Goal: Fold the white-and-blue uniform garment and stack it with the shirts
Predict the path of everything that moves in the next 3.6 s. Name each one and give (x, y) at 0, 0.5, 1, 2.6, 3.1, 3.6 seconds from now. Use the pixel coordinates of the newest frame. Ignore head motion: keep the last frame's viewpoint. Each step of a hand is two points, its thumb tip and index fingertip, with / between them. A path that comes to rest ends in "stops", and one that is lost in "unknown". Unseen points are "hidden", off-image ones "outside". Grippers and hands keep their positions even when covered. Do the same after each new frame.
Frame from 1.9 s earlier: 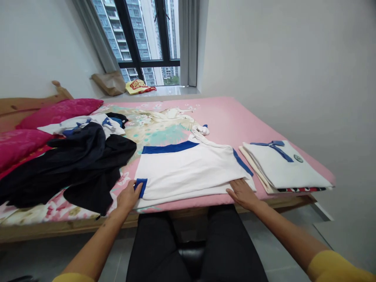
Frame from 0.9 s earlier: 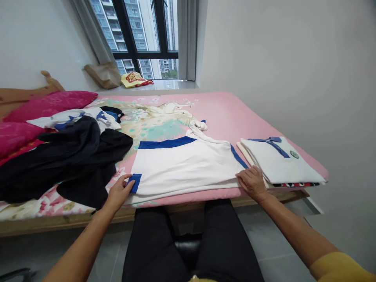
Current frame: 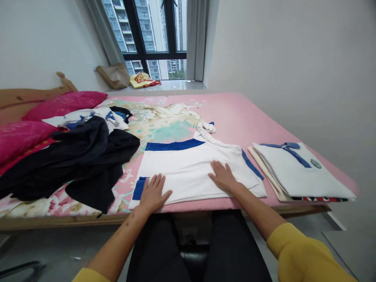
left hand: (171, 189)/(167, 177) (164, 179)/(164, 173) (158, 147)/(158, 142) (151, 148)/(153, 148) (141, 170)/(147, 169) (168, 186)/(168, 170)
right hand: (208, 174)/(208, 165) (206, 166)/(205, 163) (207, 127)/(208, 125) unknown

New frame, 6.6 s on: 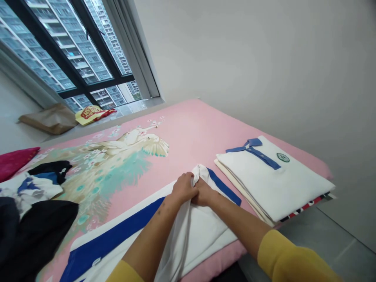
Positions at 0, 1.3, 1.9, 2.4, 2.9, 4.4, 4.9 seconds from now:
white-and-blue long-sleeved uniform top: (164, 231) (157, 231) (157, 234) (155, 235) (152, 244) (160, 254) (161, 250)
left hand: (193, 190)/(193, 177) (188, 186)/(188, 177) (200, 188)/(192, 176) (201, 188)/(191, 176) unknown
right hand: (188, 194)/(184, 191) (188, 189)/(186, 188) (205, 165)/(203, 159) (195, 175)/(192, 169) (189, 181)/(187, 173) (197, 188)/(197, 177) (197, 188)/(197, 177)

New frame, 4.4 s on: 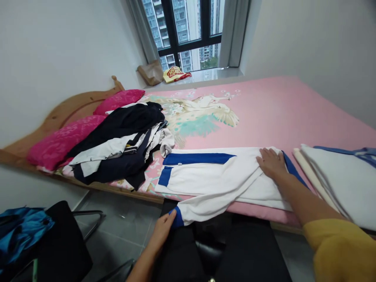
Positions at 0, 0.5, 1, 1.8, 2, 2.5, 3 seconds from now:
white-and-blue long-sleeved uniform top: (217, 176) (220, 174) (219, 176) (216, 205) (215, 204) (219, 207) (228, 216)
left hand: (177, 213)/(179, 221) (184, 241)/(193, 247) outside outside outside outside (241, 265)/(242, 271)
right hand: (258, 156)/(260, 150) (259, 156)/(260, 149) (258, 155)/(261, 148) outside outside outside outside/(302, 276)

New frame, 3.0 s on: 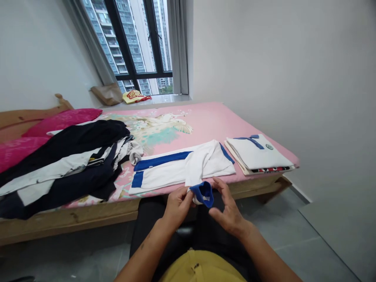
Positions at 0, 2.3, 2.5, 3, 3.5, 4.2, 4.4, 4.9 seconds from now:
white-and-blue long-sleeved uniform top: (184, 169) (185, 164) (183, 166) (180, 163) (177, 154) (179, 162) (181, 164) (184, 165)
left hand: (193, 190)/(196, 199) (176, 223)/(184, 219) (183, 226)/(190, 222) (189, 208)/(190, 206) (189, 161)/(187, 165) (166, 117)/(167, 118) (144, 128)/(143, 130) (141, 162)/(139, 165)
right hand: (209, 208)/(215, 179) (221, 176)/(218, 171) (216, 185)/(209, 179) (214, 165)/(210, 165) (180, 212)/(174, 203) (171, 160)/(178, 154) (171, 164)/(175, 159) (173, 167)/(174, 160)

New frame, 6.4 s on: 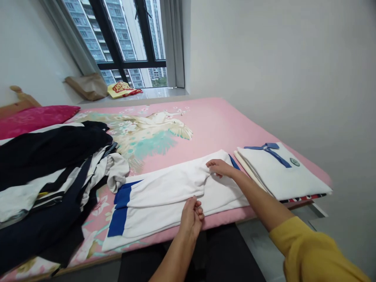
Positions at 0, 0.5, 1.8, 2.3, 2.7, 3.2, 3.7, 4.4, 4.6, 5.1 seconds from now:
white-and-blue long-sleeved uniform top: (176, 194) (176, 194) (181, 195) (192, 195) (193, 194) (186, 194) (178, 196) (179, 192) stops
left hand: (197, 195)/(194, 200) (202, 193)/(202, 196) (202, 196)/(206, 204) (138, 200)/(138, 196) (131, 196)/(126, 201) (148, 195)/(148, 191) (199, 195)/(199, 192) (201, 194)/(199, 181) (199, 195)/(200, 182) (189, 187)/(191, 179)
right hand: (211, 168)/(207, 166) (204, 166)/(200, 165) (205, 151)/(210, 159) (212, 157)/(213, 161) (216, 159)/(212, 161) (213, 158)/(211, 158) (213, 154)/(214, 155) (227, 162)/(224, 156) (225, 162)/(221, 158) (212, 163)/(207, 162)

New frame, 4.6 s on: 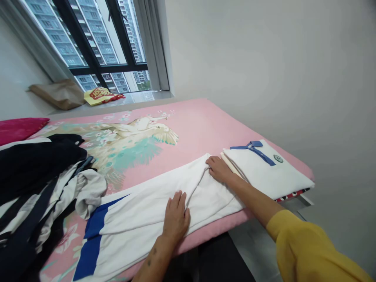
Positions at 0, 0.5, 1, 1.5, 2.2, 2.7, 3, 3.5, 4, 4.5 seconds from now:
white-and-blue long-sleeved uniform top: (163, 209) (164, 212) (160, 213) (163, 212) (162, 211) (162, 209) (163, 211) (165, 210) (168, 206) (173, 208)
left hand: (185, 209)/(186, 194) (173, 203)/(175, 192) (180, 207)/(180, 205) (170, 204)/(177, 195) (180, 206)/(173, 190) unknown
right hand: (212, 168)/(207, 163) (197, 171)/(192, 171) (206, 179)/(198, 172) (187, 183)/(180, 177) (205, 159)/(209, 165) (203, 154)/(203, 156) (211, 152)/(212, 147) (242, 197)/(234, 192) (241, 198)/(243, 198) (240, 204)/(243, 200)

